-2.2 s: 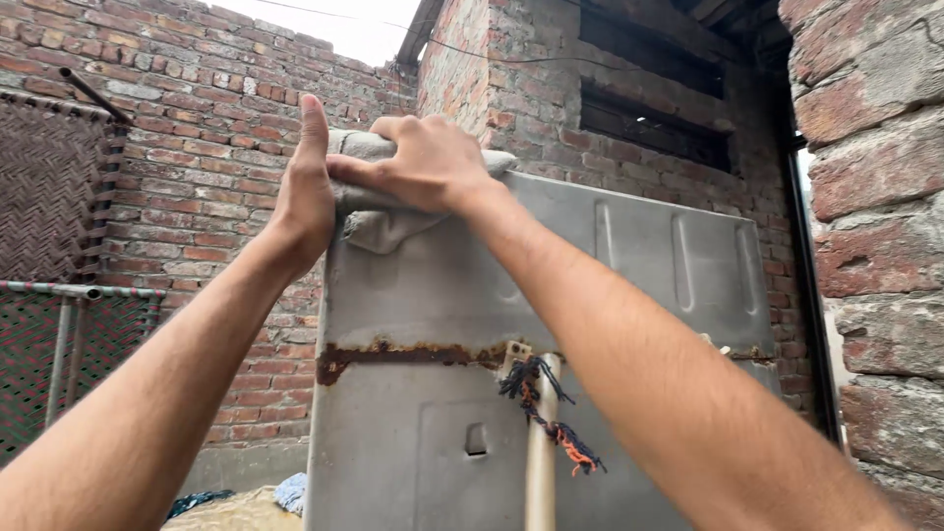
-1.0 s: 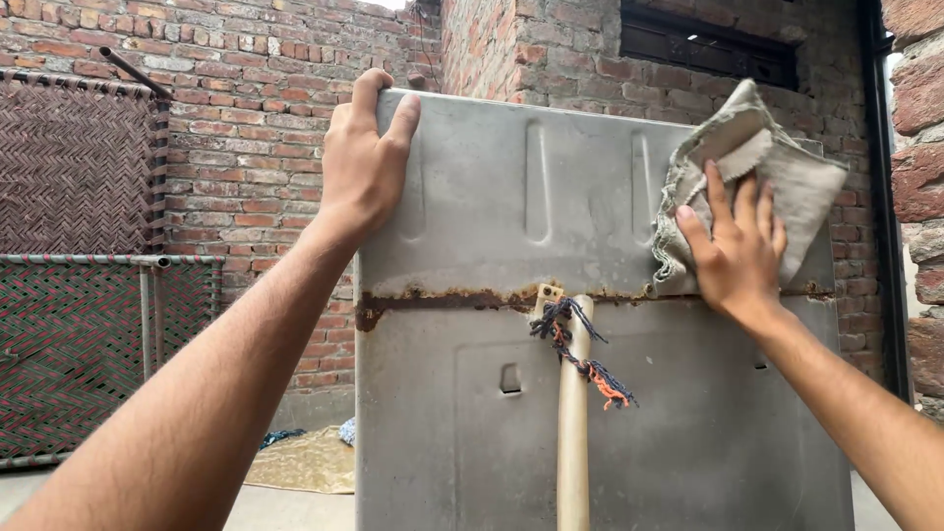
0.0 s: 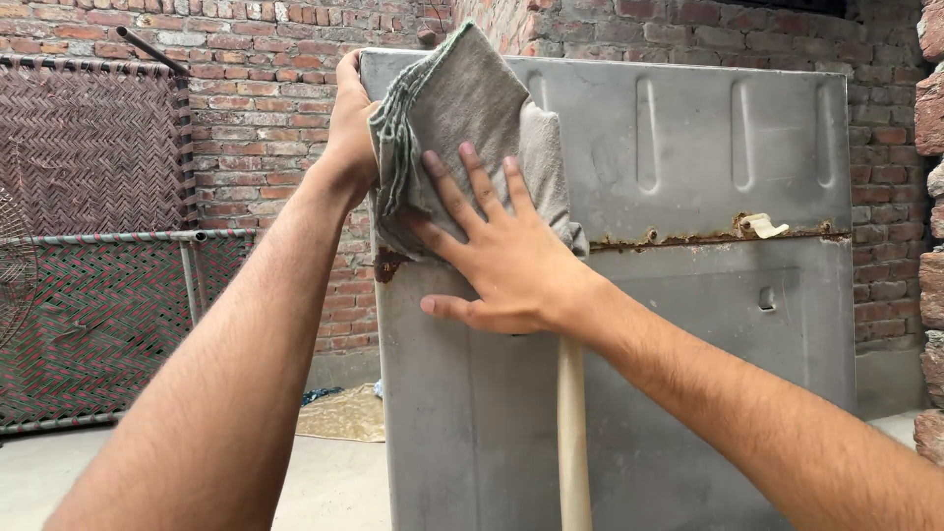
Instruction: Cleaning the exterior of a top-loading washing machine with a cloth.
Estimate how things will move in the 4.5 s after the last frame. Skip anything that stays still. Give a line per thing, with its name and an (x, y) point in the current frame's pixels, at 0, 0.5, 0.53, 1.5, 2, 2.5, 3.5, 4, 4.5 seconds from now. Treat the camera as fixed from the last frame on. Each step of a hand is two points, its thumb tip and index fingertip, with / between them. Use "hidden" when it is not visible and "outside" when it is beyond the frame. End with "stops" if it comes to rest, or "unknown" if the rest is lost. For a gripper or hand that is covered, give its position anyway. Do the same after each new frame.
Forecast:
grey folded cloth: (469, 155) (466, 131) (476, 110) (451, 95) (442, 105) (440, 88) (472, 106) (452, 92) (618, 107)
left hand: (411, 84)/(376, 44) (409, 80)/(390, 43) (398, 68)/(395, 42) (347, 27)/(408, 33) (340, 32)/(403, 25) (327, 35)/(382, 42) (329, 47)/(400, 65) (307, 65)/(357, 55) (417, 83)/(363, 43)
right hand: (421, 306)/(406, 211) (436, 218)/(419, 155) (432, 198)/(422, 125) (367, 92)/(431, 30) (388, 128)/(397, 40) (372, 62)/(408, 42) (433, 154)/(437, 58) (374, 114)/(396, 35) (553, 137)/(556, 56)

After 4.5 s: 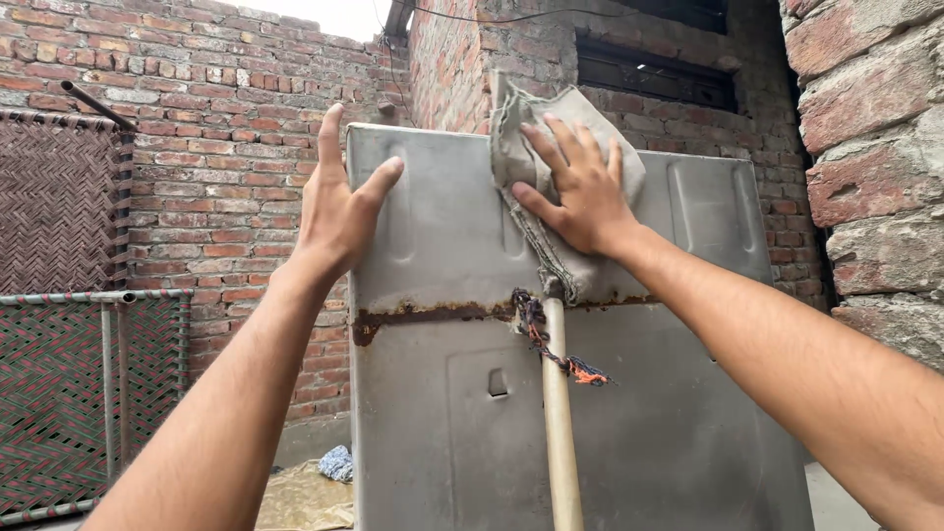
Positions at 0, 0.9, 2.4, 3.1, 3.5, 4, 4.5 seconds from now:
grey folded cloth: (563, 180) (426, 282) (435, 315) (566, 208) (640, 283) (635, 275) (668, 289)
left hand: (385, 156)/(332, 117) (340, 154)/(339, 148) (340, 134)/(340, 113) (370, 141)/(351, 122) (467, 181)/(424, 123) (493, 206)/(436, 139) (497, 208)/(439, 138)
right hand: (508, 204)/(509, 136) (339, 304)/(352, 224) (357, 317)/(418, 241) (512, 169)/(532, 133) (580, 288)/(617, 227) (601, 318)/(591, 253) (619, 290)/(632, 235)

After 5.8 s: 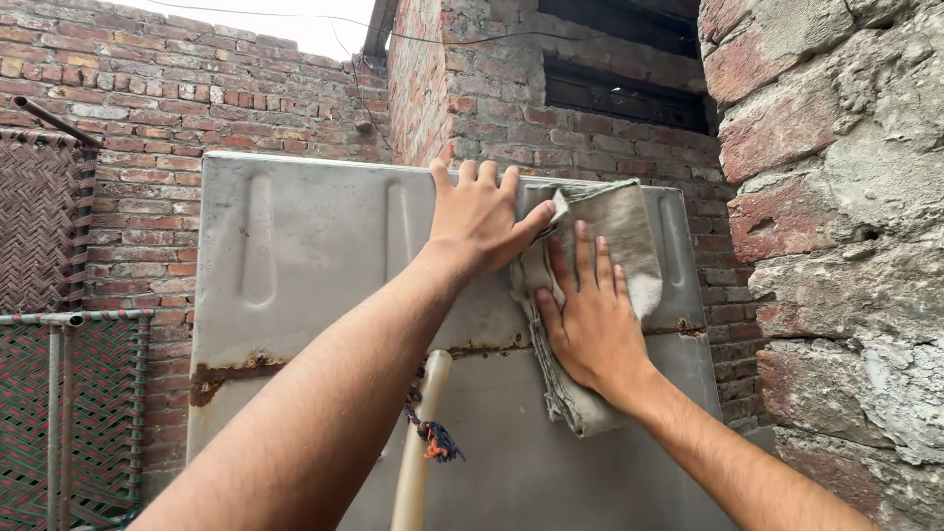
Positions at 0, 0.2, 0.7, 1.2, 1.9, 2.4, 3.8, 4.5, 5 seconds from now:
grey folded cloth: (587, 295) (638, 241) (643, 312) (656, 403) (655, 361) (692, 363) (650, 233) (493, 290) (351, 237)
left hand: (549, 209)/(506, 176) (559, 222)/(514, 170) (565, 231)/(513, 178) (562, 223)/(509, 176) (564, 230)/(511, 183) (552, 223)/(509, 174) (567, 224)/(506, 180) (334, 225)/(327, 163) (286, 171)/(243, 171)
right hand: (541, 294)/(557, 235) (604, 212)/(642, 185) (608, 299)/(641, 250) (630, 424)/(656, 385) (616, 336)/(625, 331) (690, 320)/(689, 331) (597, 211)/(618, 173) (453, 322)/(421, 281) (286, 235)/(303, 165)

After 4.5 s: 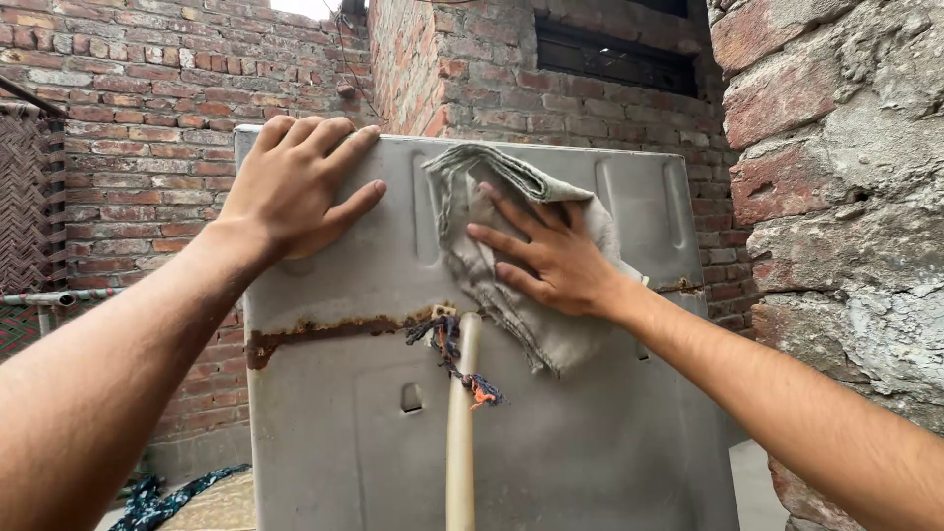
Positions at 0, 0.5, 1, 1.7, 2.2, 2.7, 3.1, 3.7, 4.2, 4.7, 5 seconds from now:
grey folded cloth: (531, 251) (391, 201) (543, 304) (513, 225) (349, 269) (312, 472) (393, 497) (315, 507) (693, 452) (482, 443) (457, 463)
left hand: (379, 188)/(367, 125) (328, 133)/(277, 134) (327, 127)/(291, 130) (339, 131)/(293, 134) (337, 131)/(298, 117) (331, 153)/(288, 143) (350, 339)/(295, 254) (343, 341)/(287, 259) (365, 355)/(301, 272) (375, 358)/(349, 281) (382, 365)/(353, 286)
right hand: (493, 282)/(460, 244) (327, 199)/(342, 128) (493, 310)/(512, 250) (462, 231)/(469, 170) (271, 245)/(313, 181) (234, 480)/(316, 390) (314, 514)/(381, 437) outside/(342, 512) (605, 510)/(600, 465) (448, 449)/(457, 388) (412, 530)/(396, 450)

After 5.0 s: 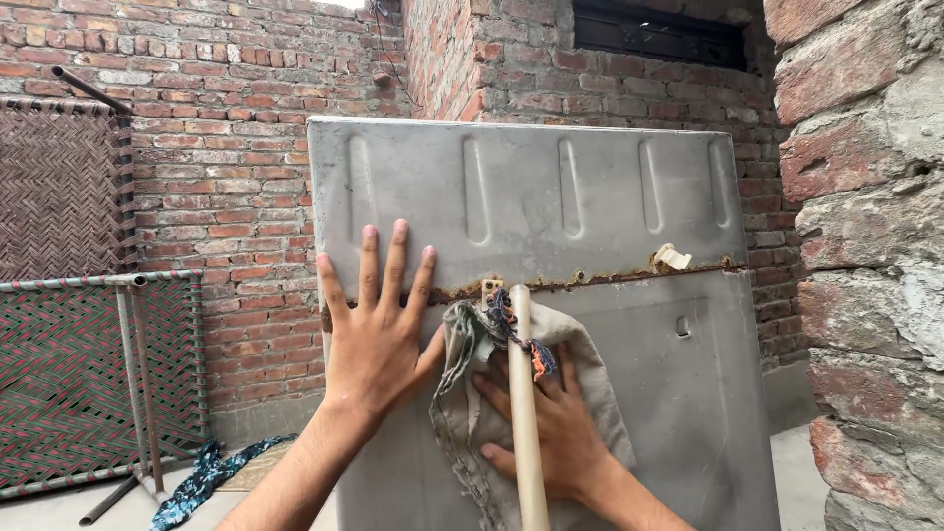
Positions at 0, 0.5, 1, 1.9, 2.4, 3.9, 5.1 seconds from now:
grey folded cloth: (524, 413) (602, 411) (687, 369) (500, 399) (660, 337) (735, 396) (732, 454)
left hand: (457, 321)/(429, 250) (453, 305)/(417, 241) (459, 311)/(418, 250) (466, 326)/(436, 258) (468, 334)/(439, 265) (407, 363)/(335, 296) (343, 431)/(292, 353)
right hand: (485, 472)/(469, 400) (570, 447)/(573, 373) (631, 394)/(657, 327) (468, 453)/(451, 413) (625, 347)/(635, 286) (705, 370)/(749, 349) (695, 409)/(748, 399)

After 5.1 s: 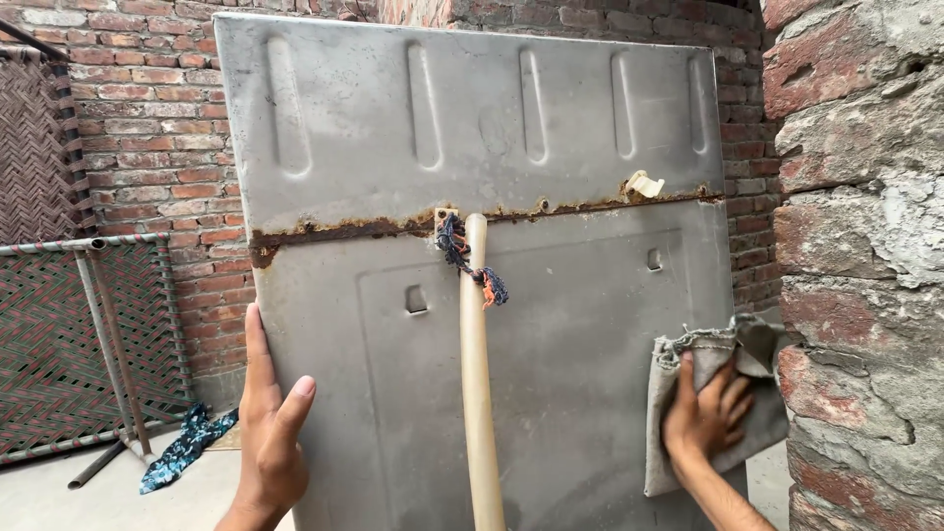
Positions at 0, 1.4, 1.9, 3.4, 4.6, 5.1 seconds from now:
grey folded cloth: (712, 401) (660, 397) (338, 519) outside outside outside
left hand: (307, 383)/(250, 306) (313, 387)/(248, 323) (288, 464)/(307, 434) outside/(283, 497) outside outside
right hand: (677, 358)/(729, 348) (606, 383)/(668, 349) outside outside outside outside

